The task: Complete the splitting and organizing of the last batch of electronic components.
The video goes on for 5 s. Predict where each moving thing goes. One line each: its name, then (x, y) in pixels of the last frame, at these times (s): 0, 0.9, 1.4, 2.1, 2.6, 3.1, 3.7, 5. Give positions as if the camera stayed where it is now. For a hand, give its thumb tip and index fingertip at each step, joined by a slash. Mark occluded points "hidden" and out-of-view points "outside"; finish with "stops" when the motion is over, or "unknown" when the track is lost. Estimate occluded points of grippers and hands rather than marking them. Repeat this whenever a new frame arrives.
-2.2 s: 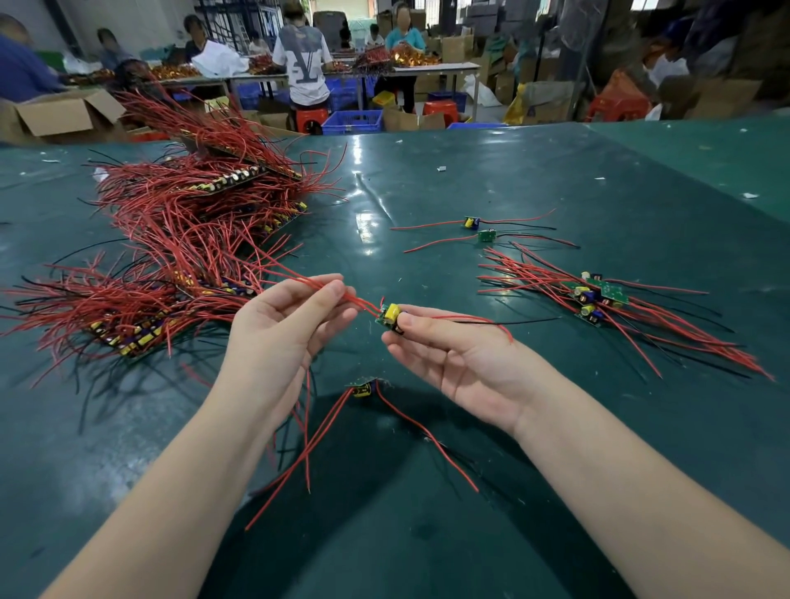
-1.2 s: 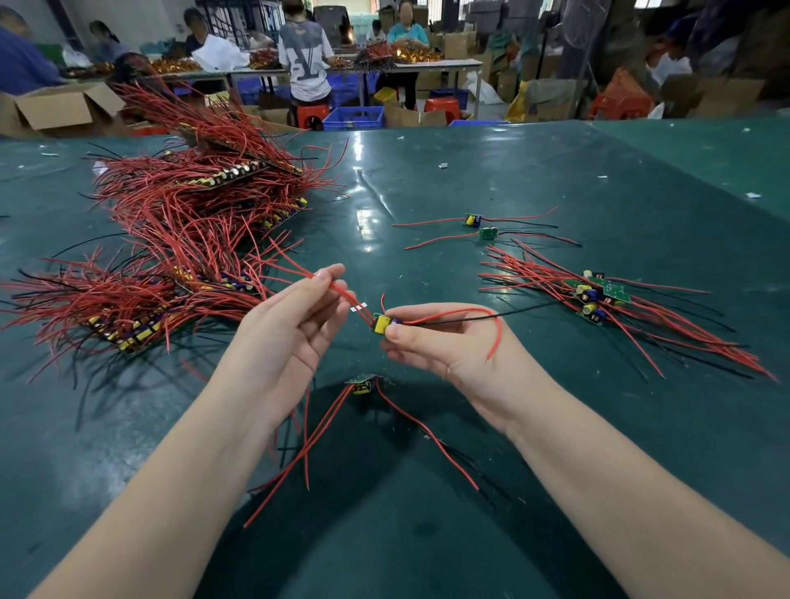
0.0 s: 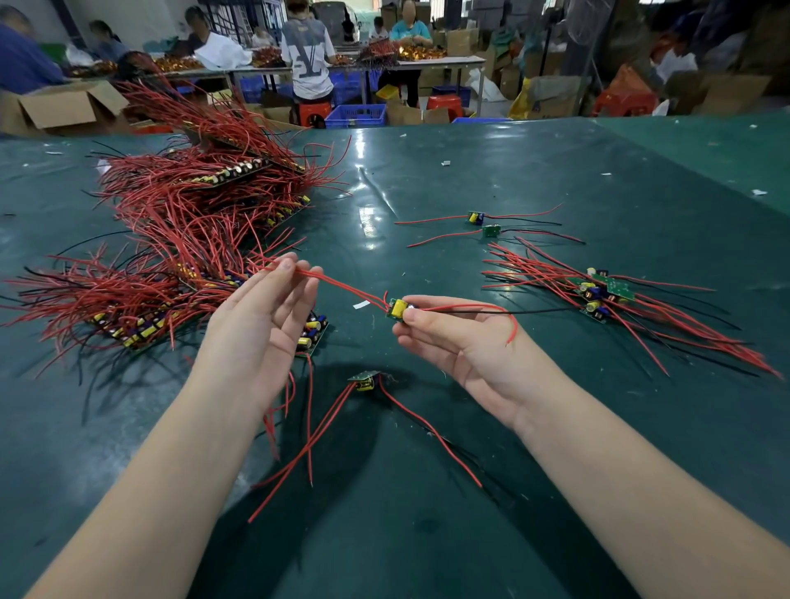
small circuit board with red and black wires: (397, 309) (391, 321) (397, 309) (384, 302) (371, 292) (367, 286) (361, 284) (385, 303)
left hand: (292, 263)/(293, 259) (270, 254)/(282, 256) (270, 256)/(288, 257) (371, 302)/(381, 293) (358, 290)/(367, 282) (353, 287)/(363, 277) (350, 285)/(356, 272) (378, 303)/(381, 289)
right hand: (403, 319)/(401, 308) (398, 331)/(392, 322) (409, 318)/(399, 309) (421, 294)/(419, 286) (454, 260)/(438, 268) (477, 252)/(462, 259) (458, 265)/(433, 270) (458, 273)/(459, 263)

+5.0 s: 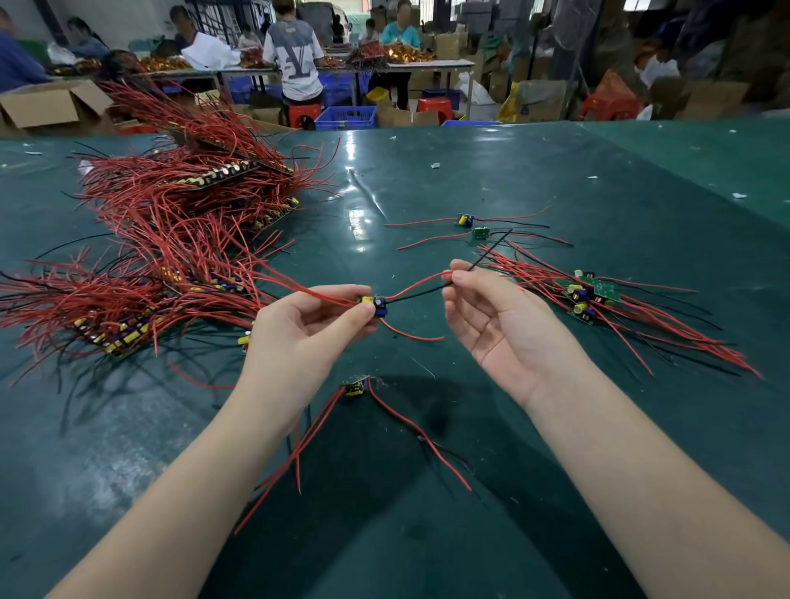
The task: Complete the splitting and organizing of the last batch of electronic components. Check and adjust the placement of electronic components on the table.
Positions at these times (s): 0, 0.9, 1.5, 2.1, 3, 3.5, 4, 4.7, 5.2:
small circuit board with red and black wires: (374, 306) (351, 296) (339, 298) (328, 296) (327, 295) (333, 296) (330, 291) (317, 290) (331, 301)
left hand: (367, 307)/(370, 292) (342, 296)/(345, 283) (330, 296)/(334, 280) (321, 293)/(328, 281) (318, 288)/(326, 277) (323, 286)/(330, 271) (320, 285)/(329, 271) (307, 281)/(317, 271) (322, 292)/(332, 284)
right hand: (447, 276)/(448, 266) (455, 295)/(449, 284) (458, 319)/(448, 320) (461, 342)/(449, 342) (463, 369)/(448, 359) (450, 390)/(432, 390) (435, 360)/(420, 361) (425, 344)/(408, 336) (417, 355)/(397, 351)

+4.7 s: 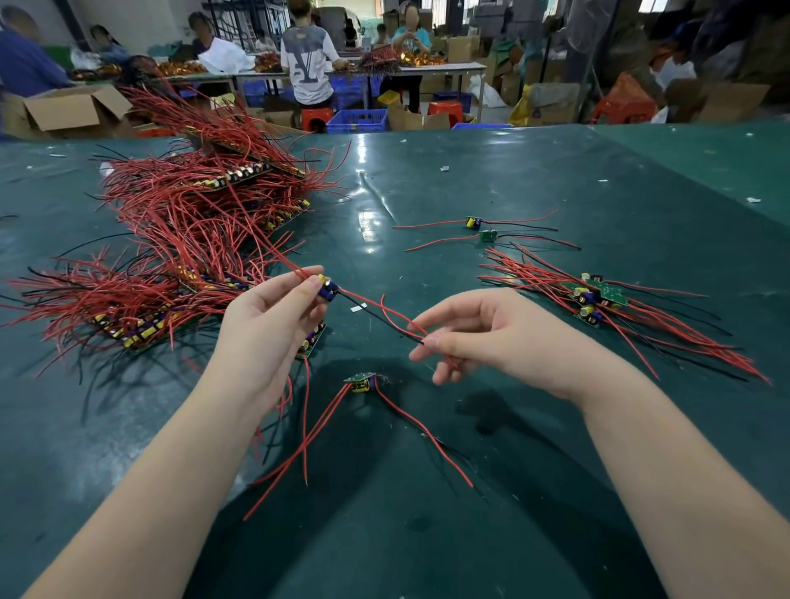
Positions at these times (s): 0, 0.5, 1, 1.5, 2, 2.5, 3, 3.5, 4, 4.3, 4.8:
small circuit board with red and black wires: (326, 289) (340, 300) (322, 290) (320, 290) (314, 287) (308, 281) (330, 287) (336, 289) (329, 282) stops
left hand: (317, 281)/(327, 271) (331, 291)/(341, 284) (313, 282)/(320, 275) (310, 281)/(319, 273) (305, 280)/(311, 272) (298, 272)/(303, 265) (319, 283)/(324, 275) (326, 283)/(330, 269) (317, 275)/(325, 270) (295, 263)/(314, 269) (273, 259)/(289, 261)
right hand: (430, 343)/(414, 335) (422, 354)/(403, 349) (439, 354)/(424, 349) (434, 351)/(425, 352) (433, 337)/(443, 350) (429, 317)/(459, 347) (460, 300)/(481, 331) (456, 332)/(475, 350) (475, 288)/(490, 311) (474, 293)/(495, 317) (477, 310)/(489, 331)

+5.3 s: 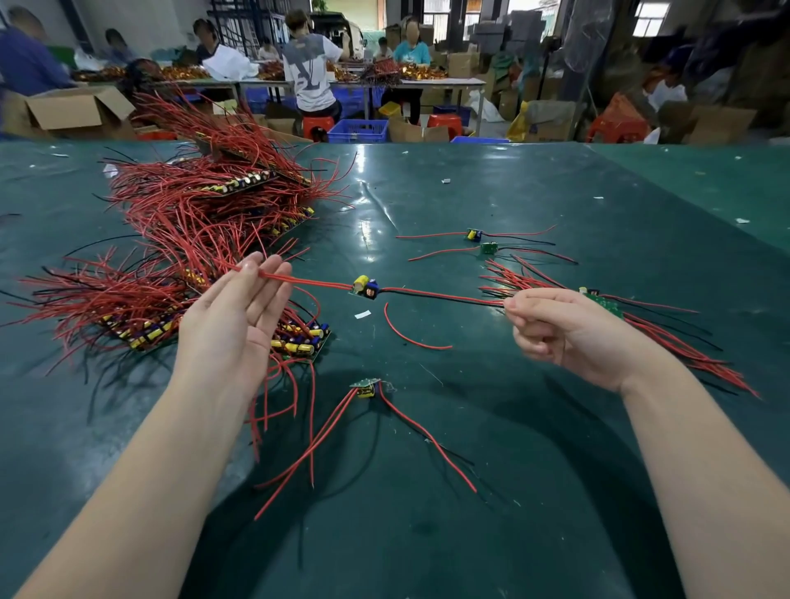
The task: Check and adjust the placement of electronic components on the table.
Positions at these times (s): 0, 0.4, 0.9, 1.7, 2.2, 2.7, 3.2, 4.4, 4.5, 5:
small circuit board with red and black wires: (365, 288) (371, 292) (370, 283) (399, 331) (394, 327) (392, 326) (518, 258) (580, 329) stops
small circuit board with red and black wires: (367, 388) (367, 388) (367, 388) (367, 388) (367, 388) (367, 388) (367, 388) (401, 347) (401, 349) (401, 338)
left hand: (253, 263)/(265, 258) (247, 278)/(269, 269) (245, 270)/(265, 260) (288, 260)/(307, 256) (296, 269)/(313, 267) (301, 273)/(317, 273) (311, 268)/(340, 263) (407, 353)/(416, 342) (408, 355)/(417, 346) (401, 345)/(413, 327)
right hand: (507, 305)/(524, 327) (496, 316)/(522, 339) (506, 296)/(527, 321) (418, 334)/(394, 338) (405, 346)/(382, 332) (407, 348)/(382, 329) (528, 269)/(513, 255) (398, 344)/(395, 329) (399, 346)/(395, 335) (418, 325)/(416, 325)

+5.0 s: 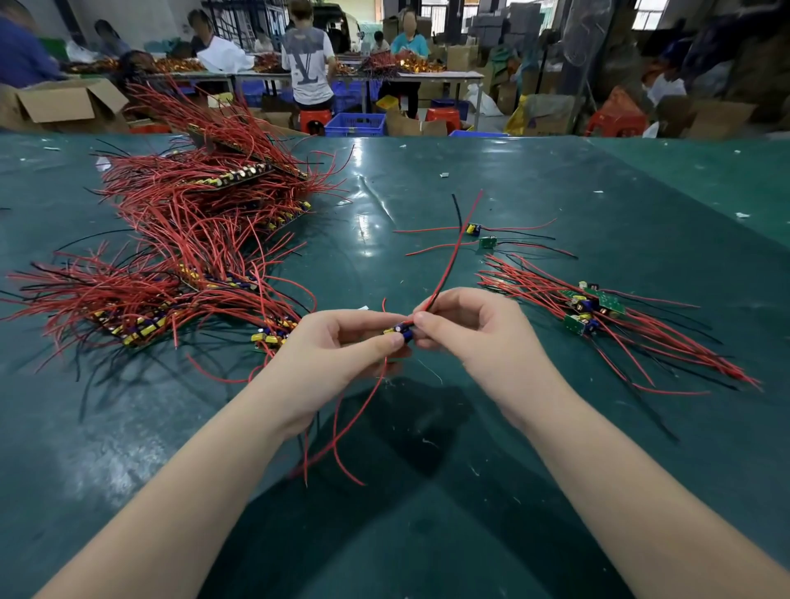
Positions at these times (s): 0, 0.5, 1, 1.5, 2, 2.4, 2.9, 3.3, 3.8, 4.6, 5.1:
small circuit board with red and black wires: (399, 333) (405, 329) (408, 326) (405, 331) (409, 337) (408, 338) (407, 345) (407, 350) (399, 337) (396, 335) (396, 330)
left hand: (398, 341)/(411, 322) (406, 339)/(405, 281) (408, 338)/(400, 278) (404, 342)/(407, 299) (406, 346)/(414, 310) (404, 346)/(413, 314) (405, 357)/(413, 335) (403, 360)/(413, 341) (395, 344)/(407, 331) (396, 344)/(406, 335) (389, 342)/(399, 327)
right hand: (416, 320)/(413, 320) (425, 311)/(433, 311) (414, 318)/(425, 305) (423, 308)/(421, 299) (499, 261)/(492, 256) (510, 262)/(516, 257) (516, 262)/(508, 248) (518, 265)/(506, 258) (513, 267)/(513, 264) (508, 269)/(510, 281) (513, 263)/(513, 264)

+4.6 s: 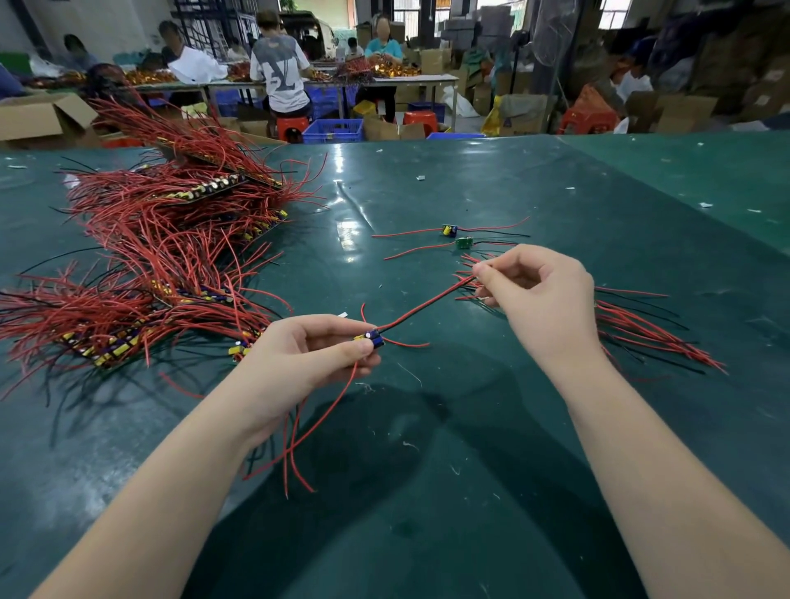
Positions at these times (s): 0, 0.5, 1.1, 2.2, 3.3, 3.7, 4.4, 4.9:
small circuit board with red and black wires: (369, 340) (368, 335) (366, 337) (366, 327) (378, 334) (380, 326) (379, 327) (391, 321)
left hand: (370, 348)/(381, 338) (364, 346)/(374, 332) (365, 346)/(375, 333) (360, 336)/(372, 322) (394, 362)/(391, 328) (376, 357)/(374, 316) (365, 331)/(376, 364) (376, 335)/(359, 386)
right hand: (480, 268)/(482, 280) (482, 262)/(482, 263) (476, 271)/(482, 278) (491, 245)/(489, 248) (393, 334)/(377, 334) (383, 330)/(377, 333) (387, 326)/(376, 333) (396, 317)/(388, 323)

